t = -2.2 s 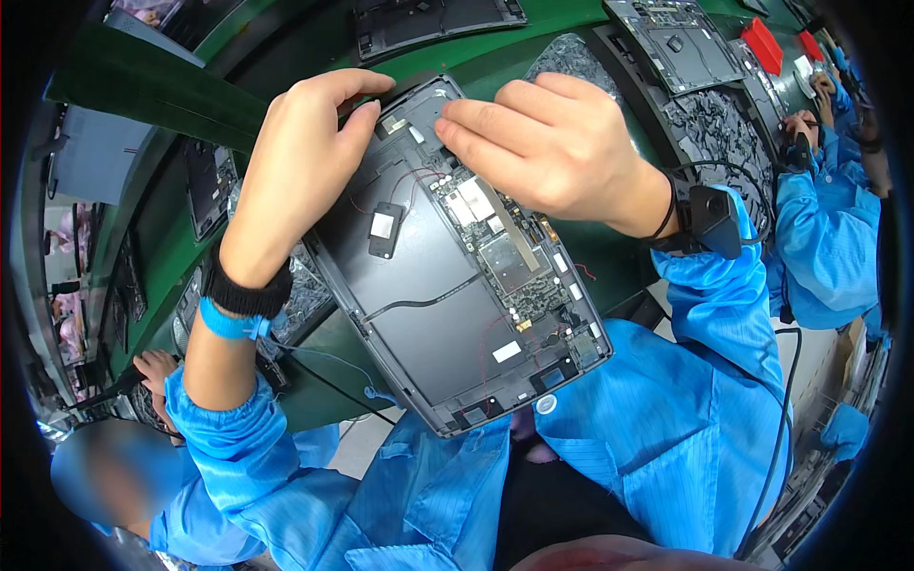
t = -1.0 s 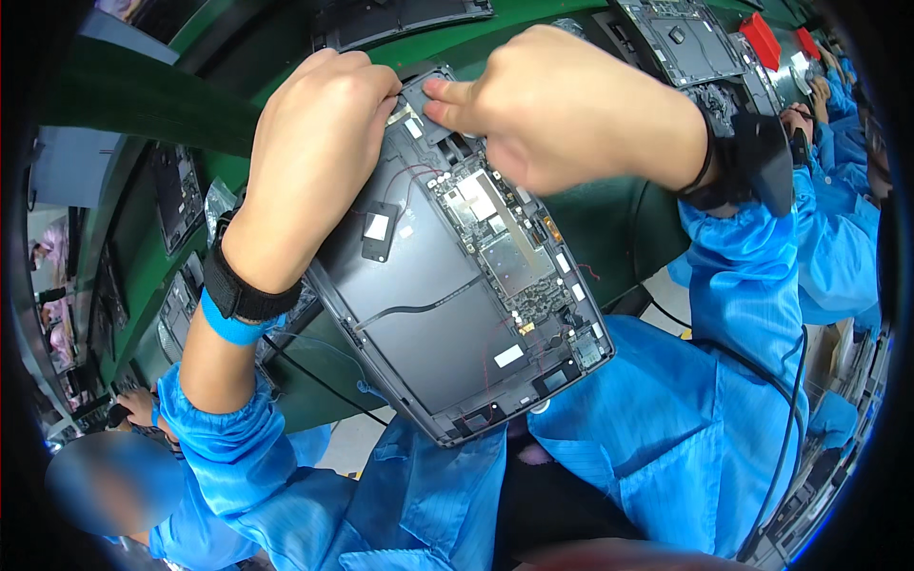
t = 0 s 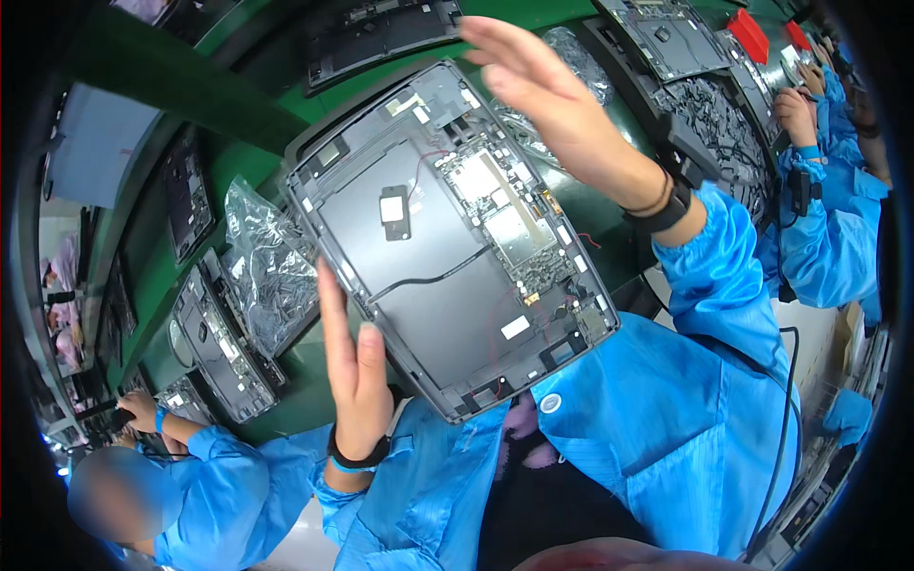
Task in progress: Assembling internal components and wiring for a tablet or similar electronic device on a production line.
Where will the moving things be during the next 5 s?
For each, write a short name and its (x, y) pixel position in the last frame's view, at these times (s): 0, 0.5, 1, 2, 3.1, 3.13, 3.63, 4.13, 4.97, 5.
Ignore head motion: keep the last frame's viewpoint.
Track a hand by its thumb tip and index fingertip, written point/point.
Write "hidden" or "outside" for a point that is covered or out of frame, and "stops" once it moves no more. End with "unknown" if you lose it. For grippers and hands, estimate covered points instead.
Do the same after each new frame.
open grey tablet chassis: (450, 243) (440, 286) (184, 320) (201, 208) (208, 164) stops
open grey tablet chassis: (383, 40) (383, 40) (383, 40) (319, 50) (422, 264) (434, 262) (456, 257) stops
grey plastic cover plate: hidden hidden hidden hidden hidden hidden hidden (554, 99) (448, 143) (445, 131)
left hand: (370, 327)/(324, 268) (398, 401)/(333, 335) (147, 370)/(155, 339) (188, 177)/(183, 177) (313, 308)/(334, 284) (326, 311)/(343, 284) (292, 276)/(306, 271) (343, 262)/(341, 248) (328, 249)/(330, 229) (329, 246)/(330, 227)
right hand: (494, 73)/(469, 24) (551, 288)/(525, 186) (458, 9)/(473, 24) (366, 25)/(364, 25) (590, 125)/(586, 117) (578, 126)/(576, 118) (545, 140)/(550, 132) (539, 104)/(537, 91) (481, 115)/(487, 107) (485, 106)/(492, 99)

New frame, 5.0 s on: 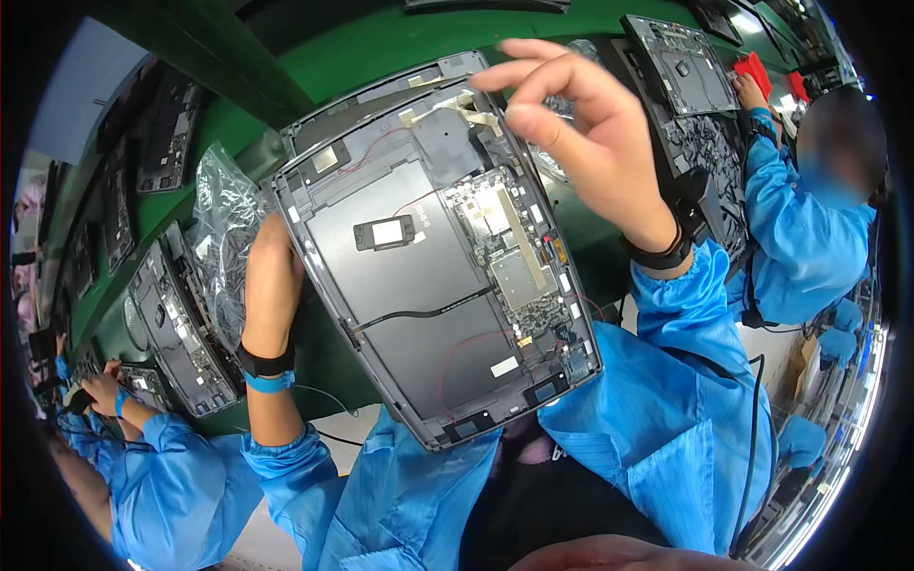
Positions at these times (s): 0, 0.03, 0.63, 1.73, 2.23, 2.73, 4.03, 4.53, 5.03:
open grey tablet chassis: (436, 264) (436, 264) (436, 264) (435, 268) (436, 267) (432, 267) (483, 296) (481, 268) (474, 272)
small grey button strip: hidden hidden (305, 226) (344, 222) (349, 221) (348, 219) hidden hidden hidden
left hand: (294, 244)/(298, 222) (295, 240)/(298, 220) (295, 243)/(294, 215) (332, 240)/(327, 209) (337, 242)/(333, 208) (337, 240)/(330, 206) (388, 80)/(389, 61) (407, 100)/(409, 73) (415, 86)/(409, 77)
right hand: (509, 116)/(515, 108) (517, 108)/(523, 100) (474, 71)/(464, 58) (470, 97)/(459, 76) (475, 99)/(455, 84) (467, 94)/(453, 78) outside (484, 72)/(479, 60) (468, 69)/(460, 59)

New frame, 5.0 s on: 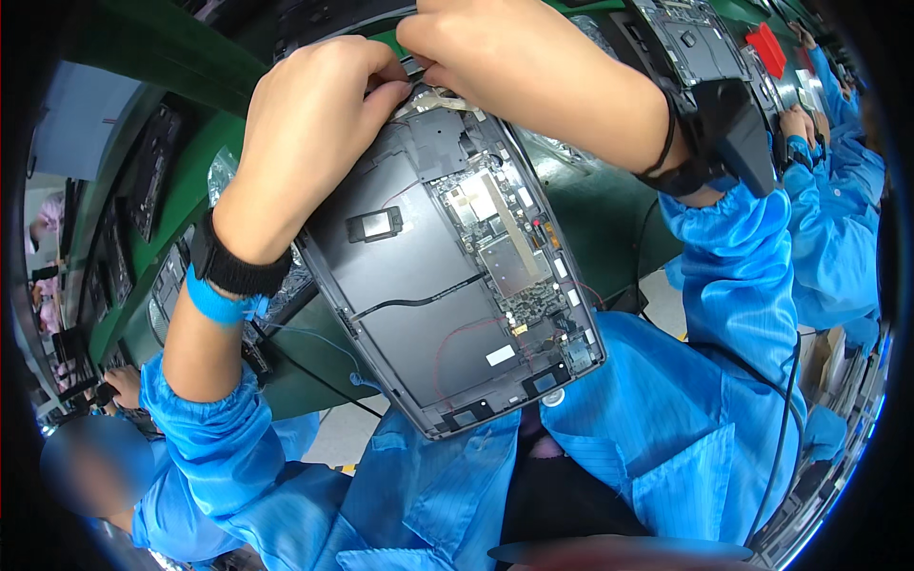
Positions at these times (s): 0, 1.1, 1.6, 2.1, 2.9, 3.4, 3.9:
open grey tablet chassis: (450, 264) (466, 270) (466, 269) (459, 270) (460, 271) (442, 271) (438, 285)
grey plastic cover plate: (436, 140) (436, 140) (440, 136) (450, 104) (450, 104) (466, 131) (466, 131)
left hand: (394, 88)/(388, 79) (410, 97)/(398, 96) (366, 90)/(377, 72) (389, 95)/(391, 83) (401, 98)/(387, 93) (379, 356)/(348, 299) (382, 387)/(349, 311)
right hand: (440, 66)/(431, 57) (448, 83)/(440, 72) (481, 176)/(493, 148) (507, 147)/(489, 108) (504, 137)/(462, 113) (561, 288)/(554, 202) (570, 288)/(570, 185)

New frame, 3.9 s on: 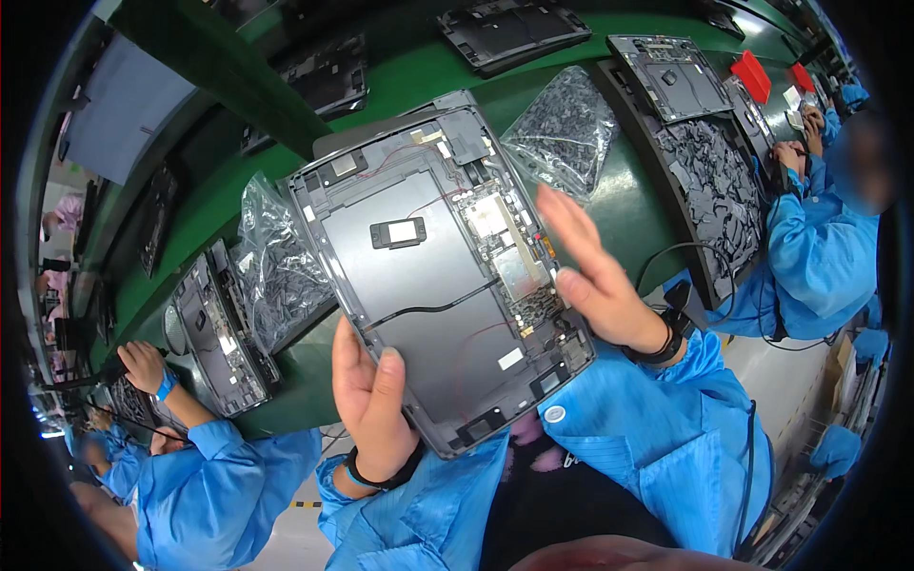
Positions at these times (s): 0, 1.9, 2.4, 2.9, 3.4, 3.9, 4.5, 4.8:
open grey tablet chassis: (440, 274) (352, 80) (285, 119) stops
open grey tablet chassis: (317, 86) (272, 99) (158, 218) (425, 322) (455, 290) (478, 351) hidden hidden
open grey tablet chassis: (511, 36) (511, 36) (511, 36) (450, 55) (452, 36) (564, 155) (463, 316) (446, 273)
left hand: (389, 353)/(364, 295) (251, 139)/(242, 129) (126, 264)/(133, 252) (308, 387)/(300, 334) (359, 322)/(340, 260) (396, 103)/(449, 87) (386, 361)/(335, 288) (376, 354)/(327, 299)
right hand: (551, 274)/(546, 191) (385, 56)/(385, 48) (384, 17)/(380, 13) (501, 33)/(519, 30) outside/(514, 2) (700, 138)/(649, 88) (588, 328)/(575, 233) (587, 324)/(567, 211)

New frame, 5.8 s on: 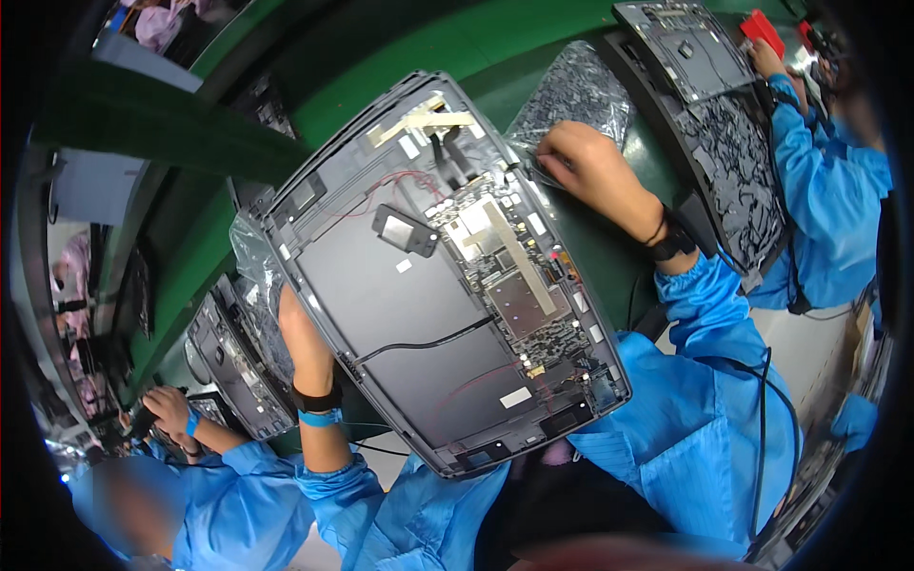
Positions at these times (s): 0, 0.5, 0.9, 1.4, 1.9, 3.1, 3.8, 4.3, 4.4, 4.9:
open grey tablet chassis: (446, 283) (446, 283) (454, 278) (477, 288) (477, 288) (468, 302) (465, 306) (481, 305) stops
small grey button strip: hidden hidden (379, 340) (338, 329) (311, 319) hidden hidden hidden hidden hidden
left hand: (316, 295)/(310, 277) (282, 336)/(278, 321) (367, 337)/(358, 327) (307, 334)/(318, 310) (273, 336)/(281, 275) (366, 136)/(362, 117) (374, 132)/(370, 118) (353, 202)/(354, 177) (364, 231)/(368, 209) (446, 225)/(454, 195)
right hand: (549, 158)/(550, 152) (454, 86)/(463, 80) (449, 106)/(448, 83) (384, 115)/(379, 77) (336, 324)/(332, 299) (449, 121)/(443, 105) (446, 114)/(443, 102) (531, 116)/(502, 83) (561, 203)/(526, 155) (583, 174)/(610, 186)

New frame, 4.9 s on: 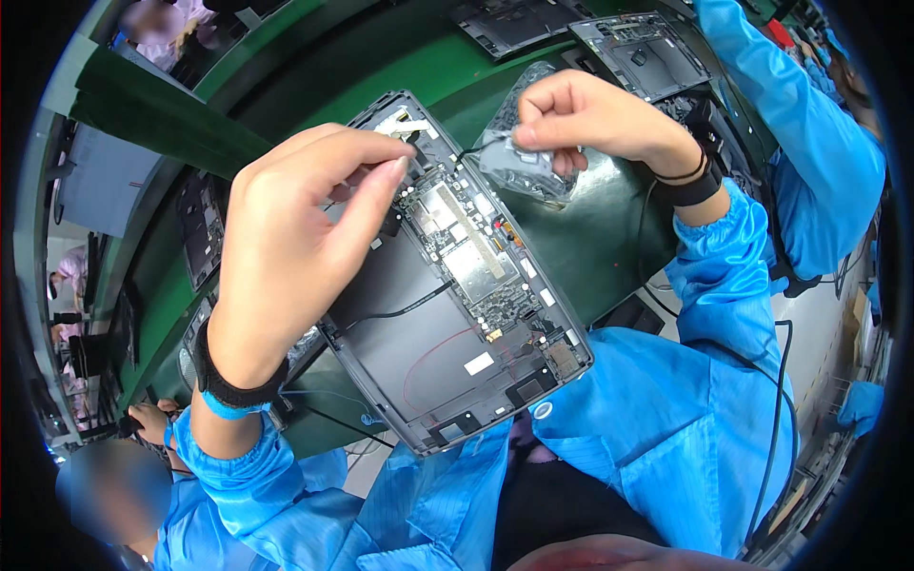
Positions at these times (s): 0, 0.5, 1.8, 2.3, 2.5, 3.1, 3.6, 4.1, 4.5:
open grey tablet chassis: (440, 278) (440, 278) (430, 279) (431, 275) (433, 281) (430, 277) (432, 285) (425, 287) (360, 27)
grey plastic cover plate: (514, 161) (433, 109) (380, 123) (382, 119) (389, 133) (389, 128) (396, 148) (396, 148) hidden
left hand: (389, 168)/(396, 149) (429, 123)/(427, 68) (360, 116)/(359, 105) (354, 122)/(368, 98) (357, 125)/(371, 104) (321, 138)/(324, 86) (348, 388)/(330, 333) (346, 414)/(286, 326) (318, 361)/(281, 305)
right hand: (512, 141)/(543, 154) (445, 59)/(475, 116) (443, 150)/(438, 129) (423, 154)/(419, 138) (430, 138)/(434, 129) (386, 157)/(371, 120) (540, 266)/(503, 185) (560, 259)/(499, 163) outside

